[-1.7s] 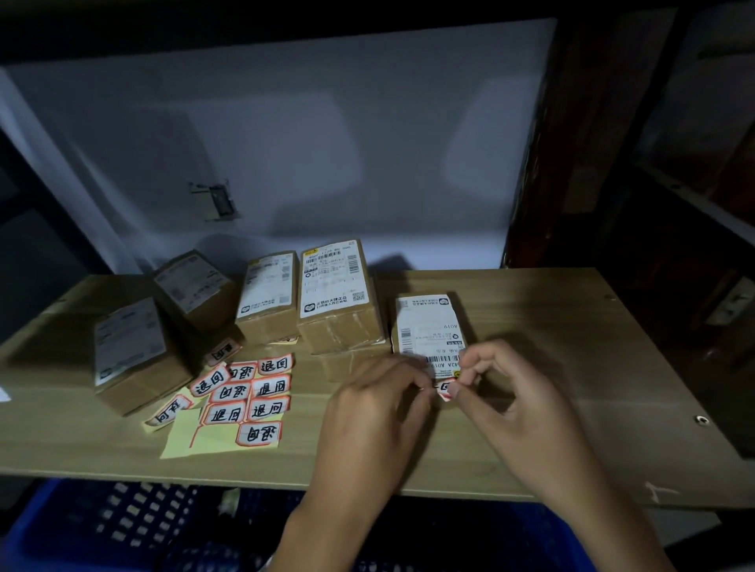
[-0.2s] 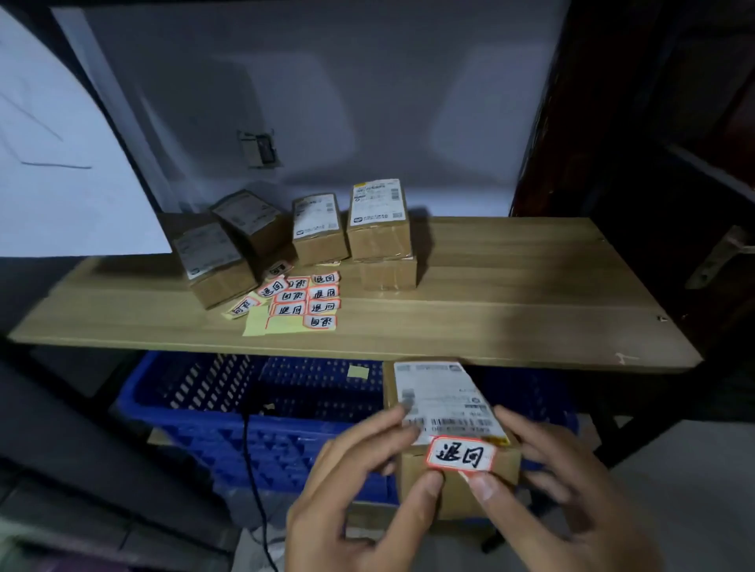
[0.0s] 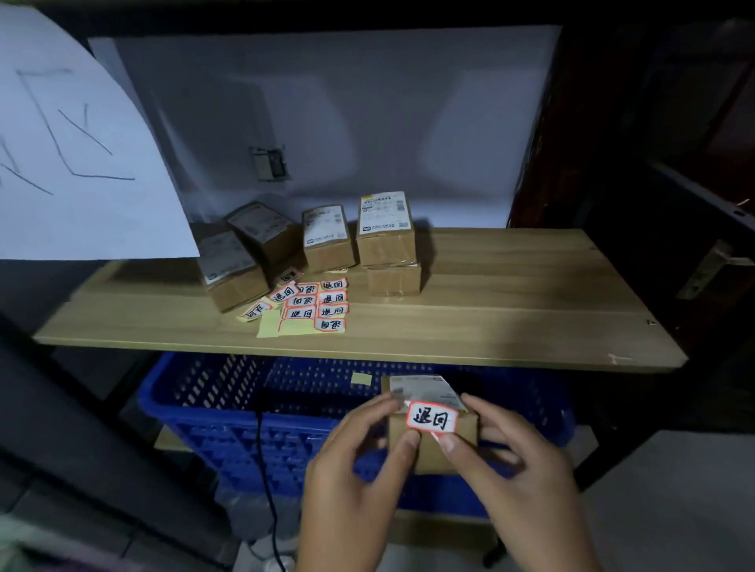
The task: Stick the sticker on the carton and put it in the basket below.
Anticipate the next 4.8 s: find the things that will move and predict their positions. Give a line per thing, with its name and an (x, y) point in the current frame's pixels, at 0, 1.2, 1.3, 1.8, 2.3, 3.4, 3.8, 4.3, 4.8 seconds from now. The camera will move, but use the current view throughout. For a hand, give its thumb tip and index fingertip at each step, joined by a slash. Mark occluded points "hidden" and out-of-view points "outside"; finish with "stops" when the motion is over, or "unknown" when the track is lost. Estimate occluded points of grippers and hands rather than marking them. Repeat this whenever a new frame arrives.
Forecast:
small carton with shipping label: (429, 422) (407, 393) stops
small carton with shipping label: (386, 228) (386, 228) (386, 228) (393, 219) (489, 267) stops
yellow sheet of red-bordered stickers: (313, 309) (313, 309) (313, 309) (313, 309) (313, 309) (364, 315) (368, 309) stops
red-bordered return sticker: (330, 324) (330, 324) (330, 324) (330, 324) (330, 324) (396, 329) (401, 325) (436, 314) (497, 308)
left hand: (413, 437)/(408, 406) (411, 362)/(417, 359) (378, 291)/(388, 292) (391, 242)/(376, 211) (486, 299)/(470, 261) (378, 361)/(382, 339) (368, 355)/(372, 329) (385, 348)/(387, 340) (488, 304)/(491, 297)
right hand: (437, 458)/(449, 406) (443, 380)/(431, 372) (444, 301)/(437, 280) (408, 241)/(410, 211) (497, 303)/(499, 266) (382, 327)/(387, 318) (388, 329)/(398, 324) (446, 319)/(441, 311) (502, 312)/(514, 293)

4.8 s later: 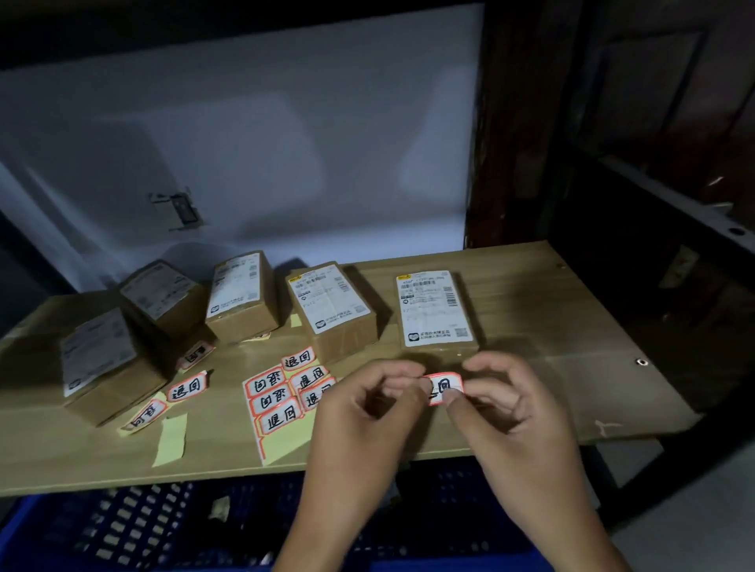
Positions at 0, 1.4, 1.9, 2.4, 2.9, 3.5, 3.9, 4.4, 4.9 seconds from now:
small carton with shipping label: (433, 314) (438, 324) (461, 450) (414, 565) (423, 478) hidden hidden hidden hidden
red-bordered return sticker: (441, 387) (444, 353) (466, 454) outside (411, 485) hidden hidden hidden hidden
left hand: (425, 387)/(428, 379) (421, 368)/(411, 320) (440, 491)/(417, 421) outside/(358, 547) (410, 522)/(393, 460) (267, 415)/(277, 395) (287, 406)/(292, 388) stops
right hand: (445, 397)/(456, 373) (463, 361)/(471, 318) (532, 498)/(508, 429) outside/(425, 565) (428, 501)/(421, 473) (329, 408)/(327, 390) (308, 397)/(320, 385) (293, 400)/(289, 386) (323, 393)/(320, 397)

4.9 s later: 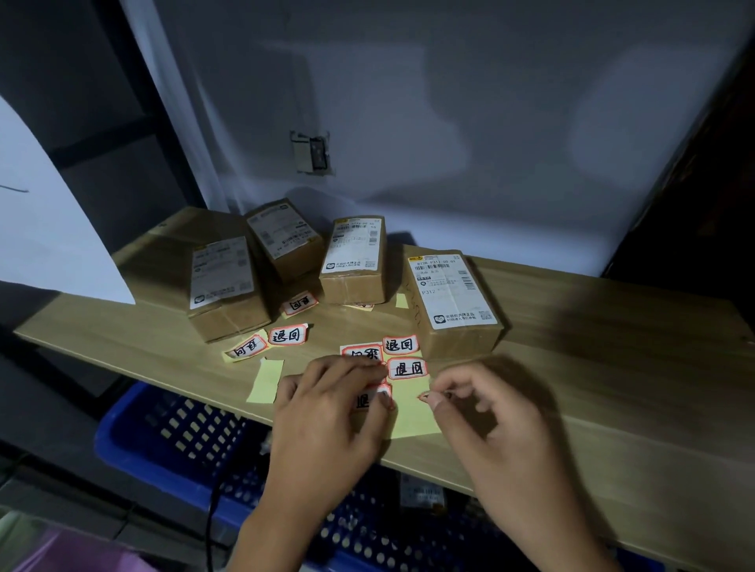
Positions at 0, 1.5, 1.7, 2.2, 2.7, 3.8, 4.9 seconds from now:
small carton with shipping label: (453, 301) (453, 301) (453, 301) (487, 296) (570, 463) (536, 370) outside
yellow sheet of red-bordered stickers: (392, 384) (418, 410) (418, 410) (418, 410) hidden outside (408, 571)
red-bordered return sticker: (429, 397) (458, 326) (466, 325) (500, 334) (585, 566) (545, 442) outside
red-bordered return sticker: (400, 346) hidden hidden hidden hidden (438, 566) (426, 568)
left hand: (381, 393)/(387, 376) (450, 332)/(443, 335) (449, 330)/(431, 331) (479, 334)/(467, 325) (528, 541)/(540, 508) (500, 432)/(495, 393) outside
right hand: (435, 401)/(436, 408) (461, 333)/(479, 318) (462, 328)/(482, 295) (511, 343)/(525, 295) outside/(683, 557) (554, 452)/(589, 395) outside

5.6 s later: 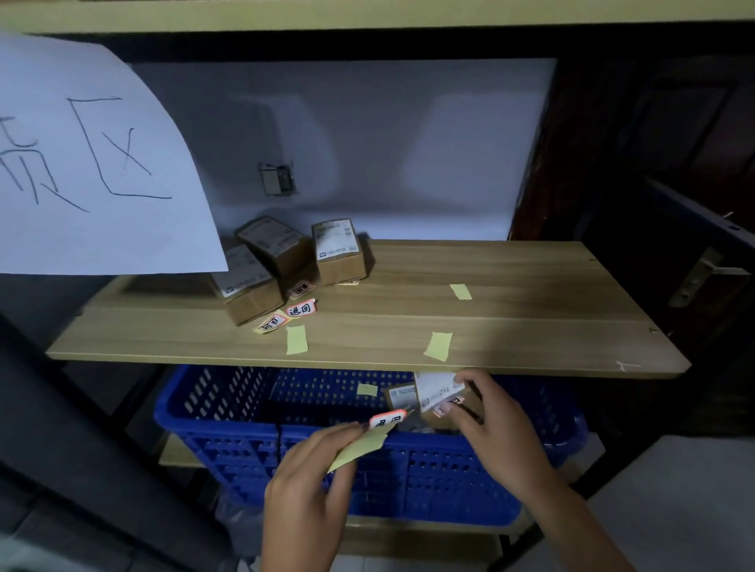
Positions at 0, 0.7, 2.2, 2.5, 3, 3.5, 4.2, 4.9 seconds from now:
small carton with shipping label: (447, 397) hidden (436, 424) stops
small carton with shipping label: (339, 249) (339, 249) (378, 230) (414, 252) (410, 269) (414, 267) (411, 263) (417, 261)
yellow sheet of red-bordered stickers: (369, 438) (412, 401) (419, 307) (448, 317) (475, 325) (499, 317) stops
red-bordered return sticker: hidden hidden (422, 298) (451, 308) (483, 314) (459, 288) (423, 293) (414, 283)
red-bordered return sticker: (432, 384) (427, 351) (440, 277) (472, 286) (504, 294) stops
left hand: (357, 463)/(369, 427) (386, 421)/(403, 403) (387, 247)/(363, 228) (414, 280)/(397, 251) (402, 303)/(393, 263) (435, 305)/(414, 278) (427, 295)/(419, 286) (405, 292)/(408, 267)
right hand: (445, 405)/(452, 382) (438, 395)/(430, 385) (429, 303)/(418, 288) (454, 315)/(446, 298) (490, 323)/(501, 317) (466, 291)/(466, 289) (430, 290)/(433, 288) (435, 281)/(435, 266)

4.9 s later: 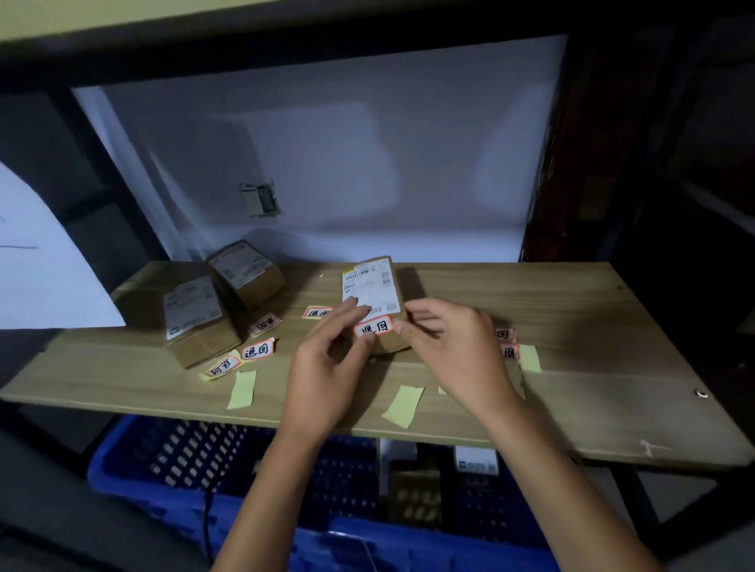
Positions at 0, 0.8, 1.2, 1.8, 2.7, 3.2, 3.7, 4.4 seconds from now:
small carton with shipping label: (375, 301) (326, 521) (344, 461) (342, 453) (342, 442) (328, 455) (326, 467) (326, 467)
red-bordered return sticker: (374, 327) outside (325, 474) (317, 447) (324, 439) hidden hidden hidden
left hand: (366, 337)/(366, 307) outside/(239, 565) (313, 492)/(304, 446) (323, 466)/(323, 432) (323, 464)/(329, 431) (301, 468)/(304, 427) (266, 417)/(274, 401) (264, 385)/(272, 372)
right hand: (396, 326)/(400, 306) outside (344, 505)/(334, 468) (330, 487)/(334, 422) (341, 485)/(354, 473) (392, 481)/(366, 490) (326, 466)/(310, 457) (258, 354)/(268, 329)

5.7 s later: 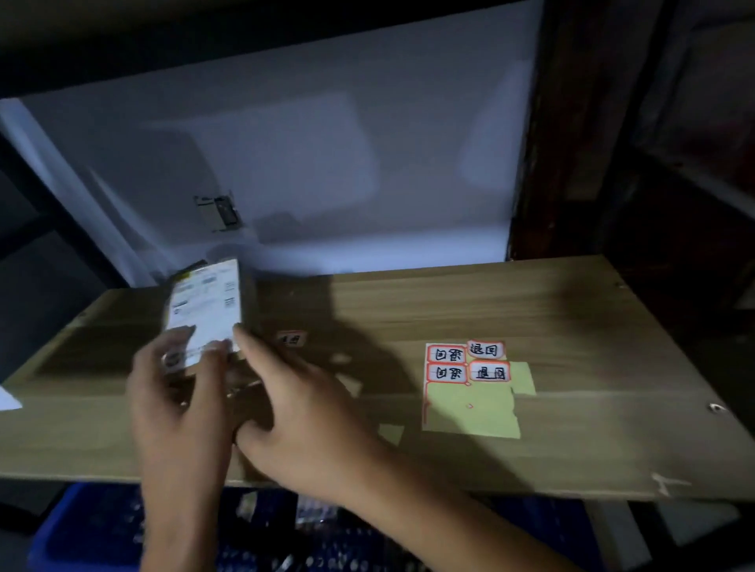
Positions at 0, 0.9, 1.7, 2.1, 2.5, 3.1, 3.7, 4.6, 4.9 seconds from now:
small carton with shipping label: (210, 318) (382, 323) (382, 323) (382, 323) (382, 323) (382, 323) (378, 311) (265, 554) (288, 518)
yellow sheet of red-bordered stickers: (471, 387) (469, 386) (430, 418) stops
red-bordered return sticker: (486, 350) (493, 356) (405, 387) (380, 379) (380, 367) (381, 359) (383, 347) (271, 568) (289, 536)
left hand: (215, 343)/(196, 327) (497, 434)/(494, 403) (383, 390)/(388, 381) (362, 384)/(363, 381) (368, 368)/(365, 366) (373, 361)/(360, 354) (367, 355)/(364, 336) outside/(235, 535) (280, 559)/(261, 498)
right hand: (250, 415)/(239, 313) (479, 357)/(475, 348) (396, 396)/(385, 344) (380, 379)/(390, 364) (384, 375)/(390, 357) (388, 363)/(401, 340) (386, 356)/(400, 302) outside/(277, 546) (293, 546)/(315, 529)

